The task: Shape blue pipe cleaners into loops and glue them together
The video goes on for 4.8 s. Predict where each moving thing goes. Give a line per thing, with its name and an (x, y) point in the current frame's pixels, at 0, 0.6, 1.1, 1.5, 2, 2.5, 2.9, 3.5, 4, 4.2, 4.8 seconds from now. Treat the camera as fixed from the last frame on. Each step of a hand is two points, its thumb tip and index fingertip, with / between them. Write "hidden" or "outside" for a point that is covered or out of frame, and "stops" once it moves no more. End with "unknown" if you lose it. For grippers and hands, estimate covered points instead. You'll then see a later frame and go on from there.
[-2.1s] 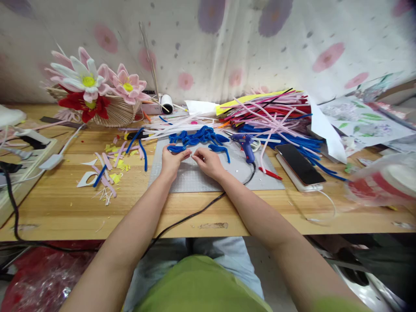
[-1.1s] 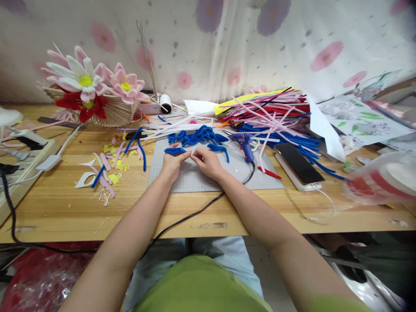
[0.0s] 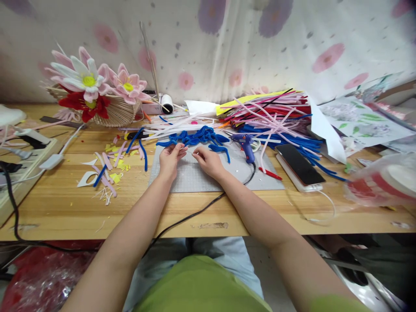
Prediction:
blue pipe cleaner loop on white wire stem: (168, 143) (166, 147) (165, 148) (160, 145) (161, 144) (155, 141) (155, 139) (152, 131) (165, 134) (164, 135) (160, 139)
left hand: (181, 142)/(180, 146) (181, 142)/(181, 147) (181, 142)/(181, 147) (173, 140)/(173, 145) (183, 145)/(183, 148) (174, 143)/(176, 145) (172, 142)/(173, 144) (179, 144)/(175, 143) (188, 149)/(183, 149) (186, 147)/(183, 147) (171, 140)/(172, 140)
right hand: (194, 155)/(193, 155) (190, 151)/(196, 158) (190, 151)/(196, 159) (190, 156)/(188, 157) (192, 156)/(189, 157) (195, 156)/(194, 161) (195, 155)/(194, 159) (194, 160)/(189, 161) (190, 157)/(187, 160) (190, 158)/(188, 161) (190, 161)/(188, 165)

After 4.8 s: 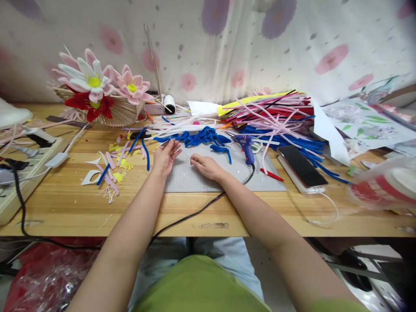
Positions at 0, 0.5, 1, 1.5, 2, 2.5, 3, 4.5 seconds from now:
blue pipe cleaner loop on white wire stem: (162, 139) (154, 141) (162, 134) (171, 137) (174, 139) (173, 141) (171, 142) (164, 144)
blue pipe cleaner loop: hidden hidden hidden hidden (197, 147) (185, 150) (183, 151) (177, 151)
left hand: (174, 140)/(174, 141) (158, 140)/(158, 138) (162, 140)/(164, 139) (169, 142)/(173, 141) (178, 143)/(179, 144) (183, 141)/(183, 148) (188, 152)/(179, 147) (184, 148)/(178, 147)
right hand: (192, 161)/(190, 165) (204, 150)/(204, 156) (199, 147)/(197, 148) (187, 143)/(183, 141) (203, 138)/(202, 136) (196, 152)/(194, 148) (194, 152)/(195, 148) (244, 152)/(252, 153)

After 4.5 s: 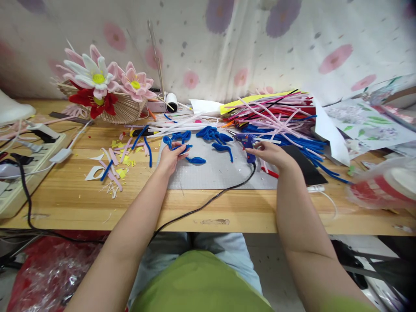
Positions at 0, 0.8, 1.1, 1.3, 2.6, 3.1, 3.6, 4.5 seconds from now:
blue hot glue gun: (248, 143) (220, 149) stops
right hand: (245, 150)/(254, 152) (213, 152)/(216, 159) (213, 152)/(216, 159) (212, 152)/(216, 160) (212, 152)/(218, 160) stops

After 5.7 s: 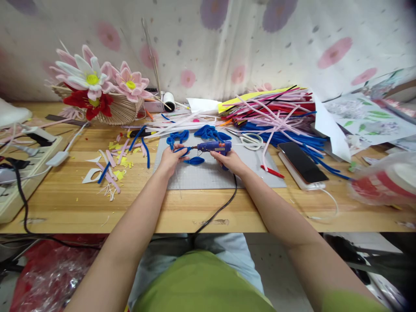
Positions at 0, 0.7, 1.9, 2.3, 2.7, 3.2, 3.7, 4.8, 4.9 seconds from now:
blue pipe cleaner loop on white wire stem: (170, 141) (170, 141) (163, 139) (165, 139) (162, 138) (167, 136) (175, 104) (174, 144) (173, 144)
blue pipe cleaner loop: (179, 147) (179, 147) (174, 144) (174, 145) (174, 145) (178, 147) (180, 151) (174, 162) (173, 162)
blue hot glue gun: (217, 147) (218, 147) (249, 137) (245, 139) stops
left hand: (189, 149)/(183, 147) (189, 149)/(183, 147) (182, 144)/(177, 142) (184, 144)/(178, 143) (183, 143)/(176, 142) (172, 133)/(176, 141) (178, 145)/(177, 144) (179, 159)/(180, 153) (179, 159)/(180, 153)
right hand: (210, 152)/(217, 158) (210, 152)/(219, 160) (240, 139)/(242, 143) (236, 143)/(243, 144) (234, 159)/(248, 161) (173, 170)/(173, 168) (184, 145)/(185, 145) (202, 154)/(204, 157) (202, 155)/(204, 157)

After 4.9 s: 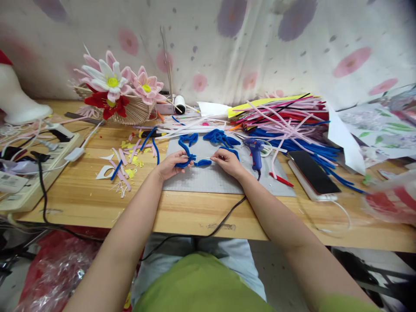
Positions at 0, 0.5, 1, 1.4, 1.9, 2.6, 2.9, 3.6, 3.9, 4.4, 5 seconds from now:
blue pipe cleaner loop: (183, 164) (183, 164) (183, 165) (182, 164) (183, 164) (185, 165) (185, 165) (185, 166) (187, 165) (187, 155) (183, 154)
left hand: (189, 161)/(189, 156) (189, 162)/(191, 157) (188, 162)/(190, 157) (188, 157)/(190, 157) (188, 151)/(190, 156) (191, 158)/(191, 158) (191, 157)/(192, 157) (191, 157)/(191, 156) (188, 151)/(193, 156) (199, 152)/(198, 151) (197, 153)/(195, 152)
right hand: (211, 158)/(213, 161) (212, 159)/(215, 162) (212, 160)/(214, 164) (211, 160)/(214, 163) (212, 160)/(214, 163) (204, 164)/(201, 154) (198, 161)/(195, 160) (199, 160)/(195, 160) (200, 159)/(196, 159) (197, 152)/(197, 151) (195, 154)/(196, 155)

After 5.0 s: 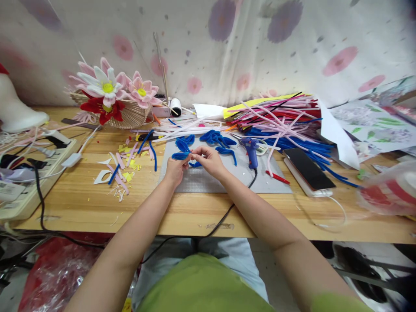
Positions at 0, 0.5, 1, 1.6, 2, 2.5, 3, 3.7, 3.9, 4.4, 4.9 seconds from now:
blue pipe cleaner loop on white wire stem: (183, 146) (181, 145) (168, 142) (179, 141) (165, 140) (177, 134) (187, 134) (179, 139) (168, 140) (177, 128) (191, 148)
blue pipe cleaner loop: (180, 156) (176, 153) (161, 146) (166, 149) (161, 141) (167, 146) (177, 141) (167, 146) (165, 140) (164, 120) (191, 164)
left hand: (193, 155)/(191, 153) (190, 151)/(189, 149) (177, 146)/(174, 147) (183, 150)/(181, 151) (177, 144)/(176, 146) (181, 149)/(181, 144) (184, 149)/(181, 154) (179, 146)/(181, 145) (177, 145)/(177, 146) (173, 134)/(171, 132) (185, 156)/(186, 151)
right hand: (191, 155)/(193, 156) (189, 153)/(192, 155) (199, 155)/(200, 158) (194, 147)/(193, 148) (180, 151)/(184, 152) (183, 155)/(188, 158) (191, 152)/(194, 155) (184, 157)/(187, 161) (185, 156)/(187, 157) (199, 150)/(200, 152) (193, 153)/(192, 147)

